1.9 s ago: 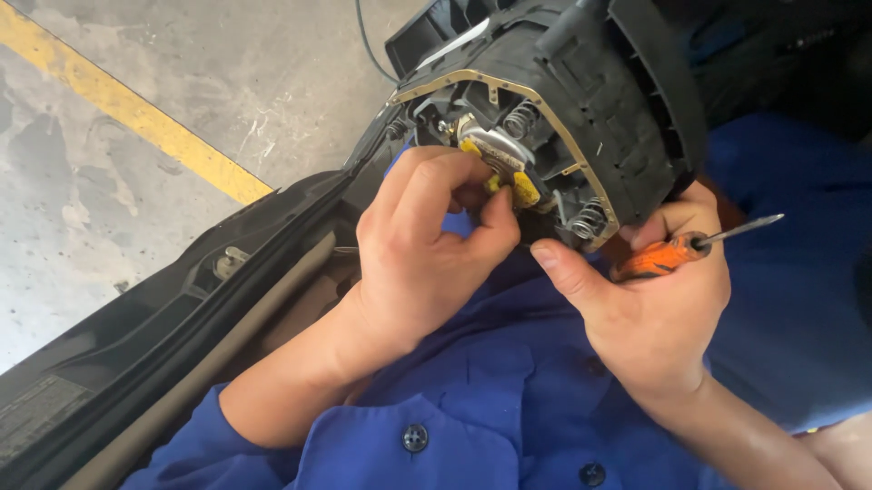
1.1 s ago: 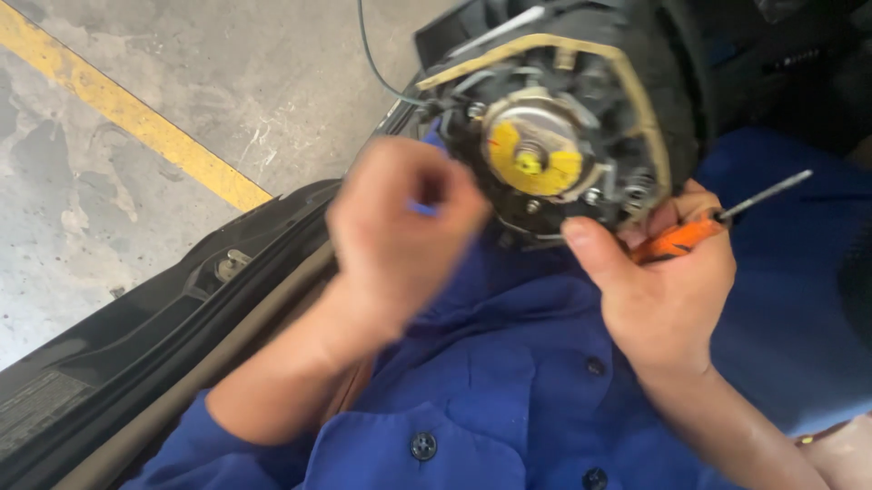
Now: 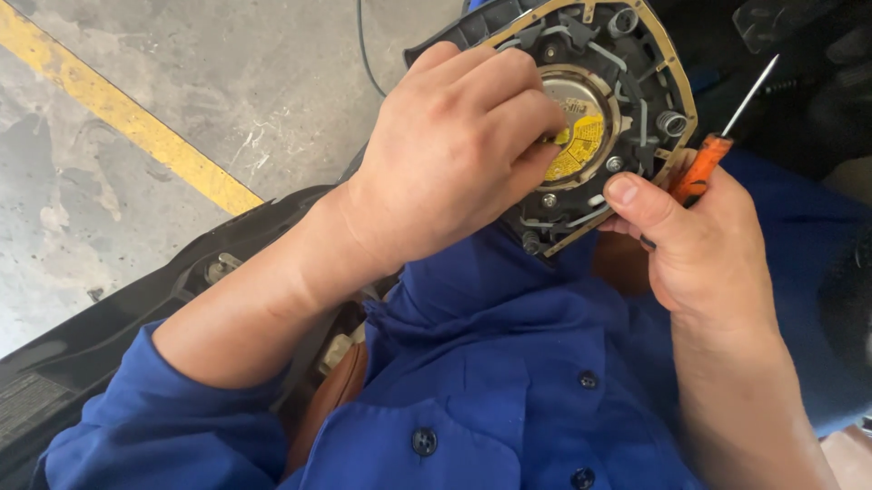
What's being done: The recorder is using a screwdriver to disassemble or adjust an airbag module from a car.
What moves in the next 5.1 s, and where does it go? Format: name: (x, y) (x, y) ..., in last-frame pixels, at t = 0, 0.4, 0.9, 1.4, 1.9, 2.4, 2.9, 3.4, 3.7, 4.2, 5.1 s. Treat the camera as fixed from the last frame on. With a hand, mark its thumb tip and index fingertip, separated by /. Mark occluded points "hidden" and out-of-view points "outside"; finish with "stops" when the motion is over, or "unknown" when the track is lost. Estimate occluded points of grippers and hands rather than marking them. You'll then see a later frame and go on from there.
black airbag module with yellow label: (570, 120) (575, 118) (575, 116) (545, 119) (527, 113) (533, 115) (533, 106) (536, 106) (532, 115) (513, 116) (507, 121)
orange-handled screwdriver: (710, 157) (711, 160) (709, 156) (761, 206) (636, 158) (630, 151) (648, 138) (690, 107) (708, 148) (731, 202) (714, 201)
left hand: (554, 149)/(554, 128) (541, 141)/(562, 120) (540, 150)/(549, 104) (526, 146)/(522, 100) (524, 150)/(514, 121) (523, 143)/(514, 118) (526, 135)/(518, 112) (520, 136)/(510, 104) (495, 142)/(485, 109) (478, 139)/(462, 114) (493, 158)/(466, 131)
right hand: (623, 183)/(615, 152) (620, 185)/(618, 147) (635, 178)/(620, 139) (661, 160)/(701, 200) (546, 133)/(589, 165) (547, 126)/(586, 150) (552, 121)/(596, 146) (574, 107)/(630, 118) (772, 61)/(722, 78) (721, 247)/(769, 203) (712, 250)/(757, 209)

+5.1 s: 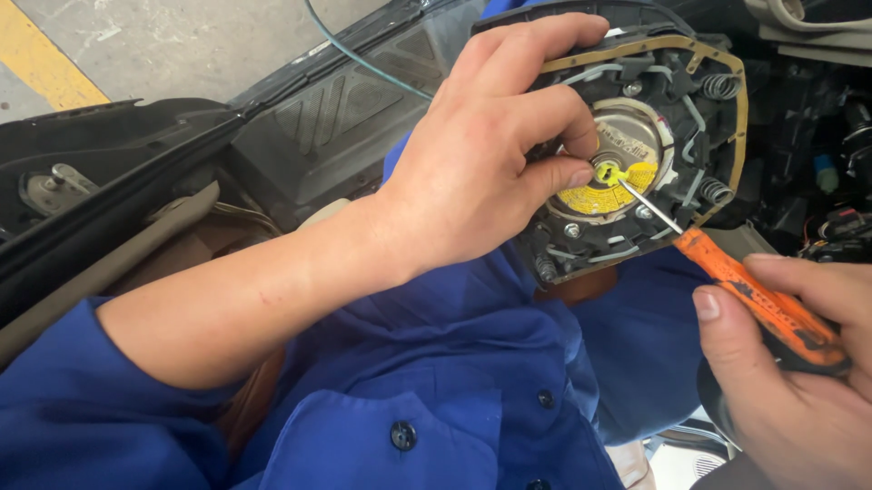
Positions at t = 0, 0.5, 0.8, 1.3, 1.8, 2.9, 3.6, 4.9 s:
black airbag module with yellow label: (621, 152) (626, 152) (622, 147) (610, 137) (610, 131) (614, 131) (616, 135) (625, 131)
orange-handled screwdriver: (729, 272) (725, 257) (761, 165) (766, 168) (737, 130) (753, 155) (704, 247) (700, 267)
left hand: (577, 181)/(575, 148) (582, 177)/(577, 138) (579, 164)/(571, 123) (571, 166)/(558, 131) (573, 160)/(559, 121) (577, 158)/(563, 118) (587, 166)/(569, 129) (588, 161)/(575, 125)
right hand: (715, 313)/(766, 290) (704, 286)/(748, 245) (751, 198)/(805, 150) (747, 205)/(794, 166) (683, 170)/(729, 86) (706, 173)/(745, 110) (649, 246)/(678, 188) (653, 258)/(697, 227)

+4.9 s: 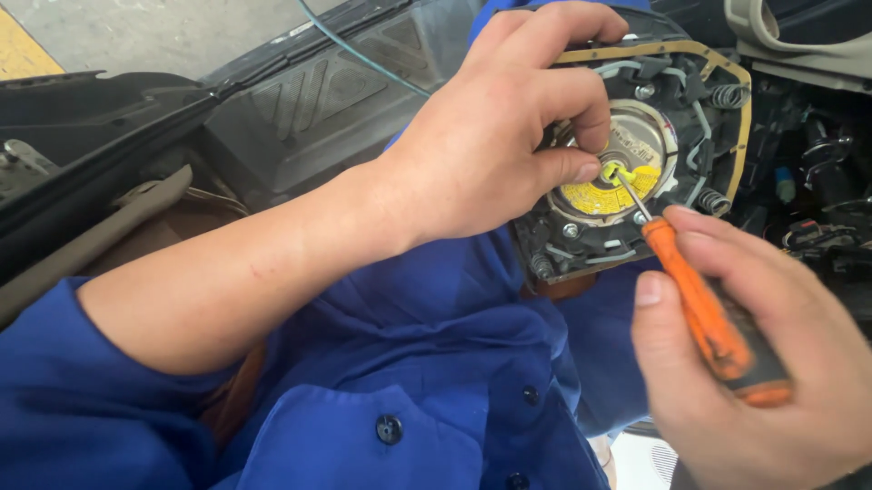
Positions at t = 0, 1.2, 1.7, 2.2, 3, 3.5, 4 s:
black airbag module with yellow label: (627, 155) (623, 158) (621, 154) (622, 147) (629, 146) (633, 147) (698, 221)
orange-handled screwdriver: (692, 291) hidden (653, 224) (663, 215) (807, 286) outside outside
left hand: (588, 180)/(580, 147) (578, 178)/(569, 139) (583, 179)/(575, 142) (585, 174)/(575, 139) (584, 165)/(614, 72) (592, 100)/(534, 52) (710, 145)/(689, 117)

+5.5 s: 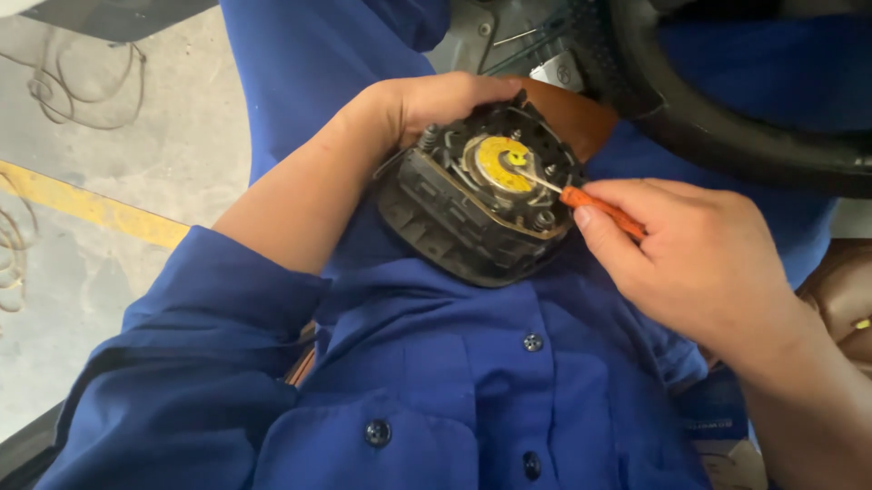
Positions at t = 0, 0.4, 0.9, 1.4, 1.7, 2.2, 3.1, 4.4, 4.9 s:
black airbag module with yellow label: (484, 188) (481, 183) (410, 202) (406, 209) (389, 202) (416, 205) (417, 206) (417, 217) (395, 212)
orange-handled screwdriver: (589, 204) (586, 223) (533, 232) (581, 265) (533, 248) (536, 252) (476, 269) (536, 225) (566, 217)
left hand: (516, 88)/(529, 132) (505, 55)/(532, 114) (314, 74)/(398, 59) (360, 101)/(434, 72) (388, 70)/(467, 110) (476, 88)/(486, 148) (473, 92)/(480, 145) (482, 114)/(524, 159) (440, 64)/(508, 116)
right hand: (583, 212)/(581, 186) (582, 229)/(580, 196) (535, 243)/(531, 208) (576, 281)/(584, 239) (555, 263)/(536, 226) (557, 270)/(535, 234) (498, 296)/(480, 268) (529, 242)/(521, 210) (566, 244)/(582, 186)

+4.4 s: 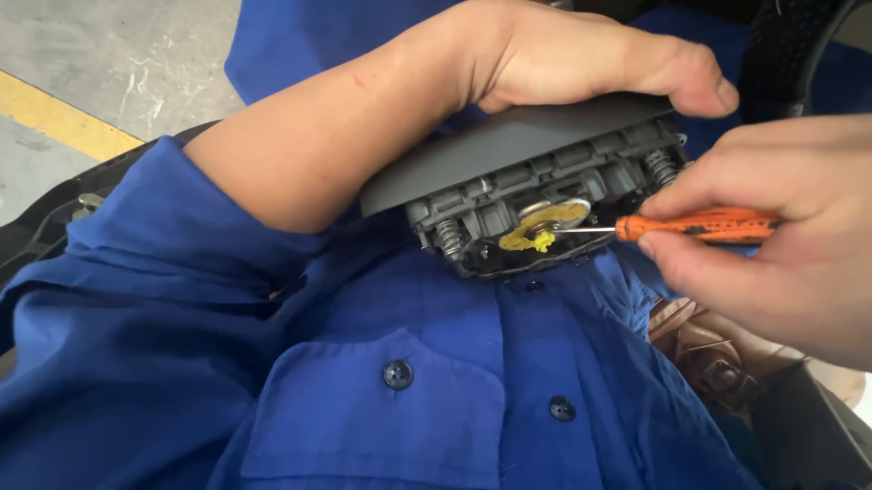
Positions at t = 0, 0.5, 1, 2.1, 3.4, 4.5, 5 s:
black airbag module with yellow label: (531, 185) (525, 177) (528, 189) (525, 179) (523, 181) (513, 189) (525, 180)
orange-handled screwdriver: (674, 227) (674, 217) (654, 223) (660, 264) (611, 296) (666, 221) (661, 260)
left hand: (721, 91)/(704, 154) (756, 11)/(742, 103) (755, 98)/(654, 193) (668, 56)/(663, 91) (678, 58)/(654, 94) (693, 48)/(647, 124) (680, 33)/(654, 124)
right hand: (656, 243)/(659, 206) (666, 245)/(705, 189) (627, 253)/(675, 202) (632, 296)/(699, 260) (589, 314)/(674, 311) (612, 253)/(666, 234) (625, 273)/(679, 259)

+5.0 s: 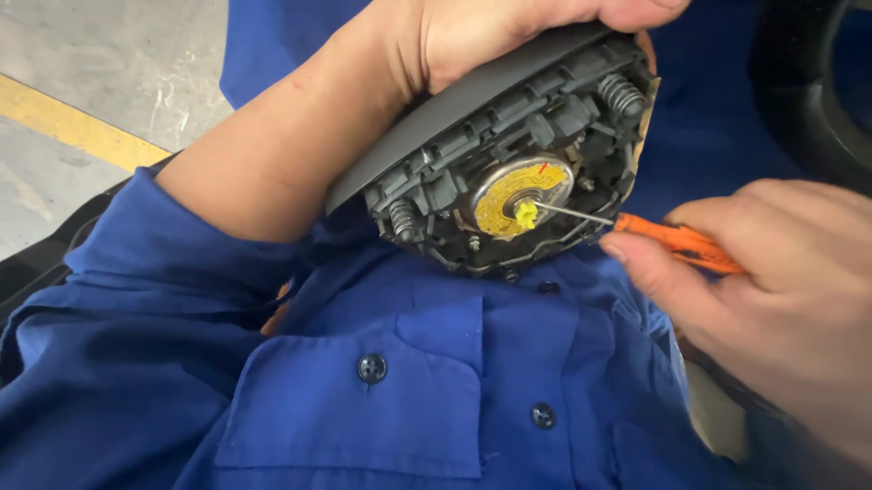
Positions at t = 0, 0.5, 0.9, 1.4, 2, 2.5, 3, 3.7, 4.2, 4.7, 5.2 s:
black airbag module with yellow label: (507, 157) (501, 152) (502, 153) (501, 151) (502, 155) (514, 167) (517, 177) (514, 171) (509, 190) (505, 160) (501, 56)
orange-handled screwdriver: (651, 233) (632, 243) (634, 243) (621, 248) (596, 266) (590, 252) (651, 231) (579, 245) (621, 197) (662, 188) (758, 188)
left hand: outside/(636, 90) outside/(620, 86) outside/(622, 77) outside/(622, 92) (665, 9)/(614, 91) (684, 58)/(641, 126) (688, 68)/(635, 139) (683, 60)/(635, 126) (683, 83)/(678, 146) (642, 21)/(632, 105) outside
right hand: (615, 248)/(670, 231) (609, 265)/(668, 243) (612, 260)/(672, 238) (604, 268)/(674, 251) (583, 290)/(667, 268) (582, 267)/(664, 297) (606, 260)/(668, 254) (580, 255)/(634, 287) (588, 218)/(642, 143) (640, 235)/(702, 158) (657, 190)/(677, 189)

